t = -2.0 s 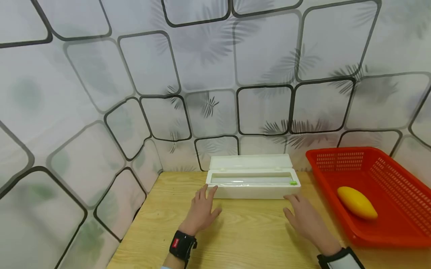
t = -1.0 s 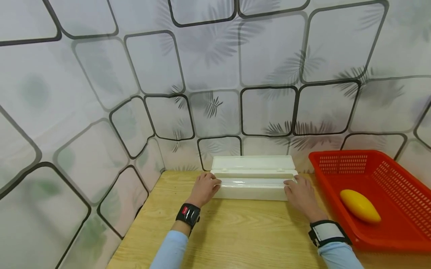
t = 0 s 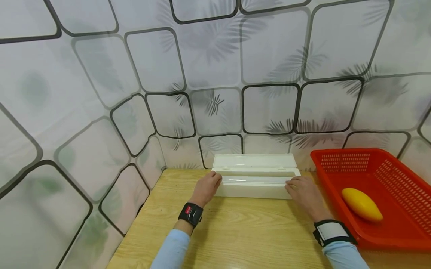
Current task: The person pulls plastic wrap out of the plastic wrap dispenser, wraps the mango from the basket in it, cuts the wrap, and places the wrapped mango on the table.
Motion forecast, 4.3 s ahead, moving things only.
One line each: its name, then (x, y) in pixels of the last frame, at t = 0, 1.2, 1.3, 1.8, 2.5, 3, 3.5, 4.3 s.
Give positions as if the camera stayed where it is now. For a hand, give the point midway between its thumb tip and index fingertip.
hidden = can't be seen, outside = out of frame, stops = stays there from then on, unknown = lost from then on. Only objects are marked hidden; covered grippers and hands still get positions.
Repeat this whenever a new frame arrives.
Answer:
clear plastic wrap sheet: (255, 180) (254, 176) (254, 175) (254, 175) (255, 173) (255, 173) (255, 173) (255, 169)
left hand: (221, 180) (220, 173) (220, 172) (220, 171) (221, 169) (223, 169) (223, 169) (222, 163)
right hand: (285, 184) (286, 175) (287, 174) (288, 172) (288, 168) (288, 167) (287, 166) (289, 161)

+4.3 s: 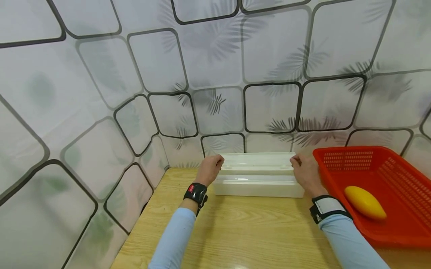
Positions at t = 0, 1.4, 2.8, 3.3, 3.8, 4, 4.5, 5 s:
clear plastic wrap sheet: (257, 167) (258, 162) (259, 159) (259, 160) (260, 161) (261, 164) (261, 182) (262, 197)
left hand: (224, 161) (222, 150) (220, 145) (219, 145) (218, 147) (217, 152) (215, 184) (215, 208)
right hand: (291, 159) (295, 148) (300, 144) (304, 144) (306, 147) (308, 151) (311, 181) (314, 220)

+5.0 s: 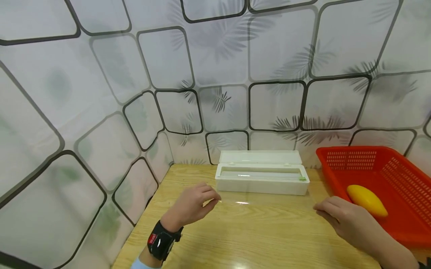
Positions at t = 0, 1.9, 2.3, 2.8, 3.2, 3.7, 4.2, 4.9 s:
clear plastic wrap sheet: (265, 192) (265, 213) stops
left hand: (219, 201) (225, 239) (223, 241) (225, 238) (225, 234) (224, 232) (225, 229) (228, 229)
right hand: (315, 214) (305, 264) (309, 256) (306, 246) (305, 244) (305, 241) (307, 238) (326, 208)

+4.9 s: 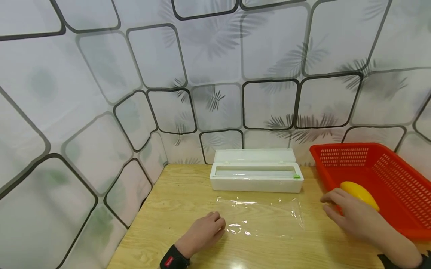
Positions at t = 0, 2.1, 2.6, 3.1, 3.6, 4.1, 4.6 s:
yellow mango: (360, 195) (356, 197) (355, 193) (354, 189) (360, 172) (355, 161) (336, 171)
left hand: (223, 229) (219, 232) (220, 231) (219, 231) (216, 222) (217, 207) (218, 207)
right hand: (321, 206) (351, 192) unknown

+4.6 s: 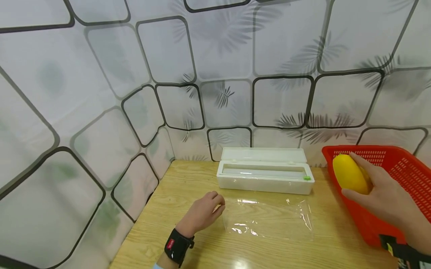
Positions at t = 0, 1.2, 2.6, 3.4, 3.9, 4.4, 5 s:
yellow mango: (352, 176) (317, 192) (265, 217) (262, 217) stops
left hand: (224, 206) (225, 206) (225, 216) (225, 229) (227, 227) (228, 225) (231, 214)
right hand: (344, 172) (310, 189) (266, 218) (262, 218) (258, 216) stops

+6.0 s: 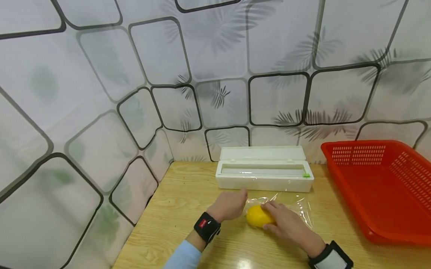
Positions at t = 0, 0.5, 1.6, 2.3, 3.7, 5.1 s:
left hand: (244, 199) (256, 204) (255, 214) stops
right hand: (262, 217) (262, 217) (262, 216) (262, 216) (300, 233) (290, 211)

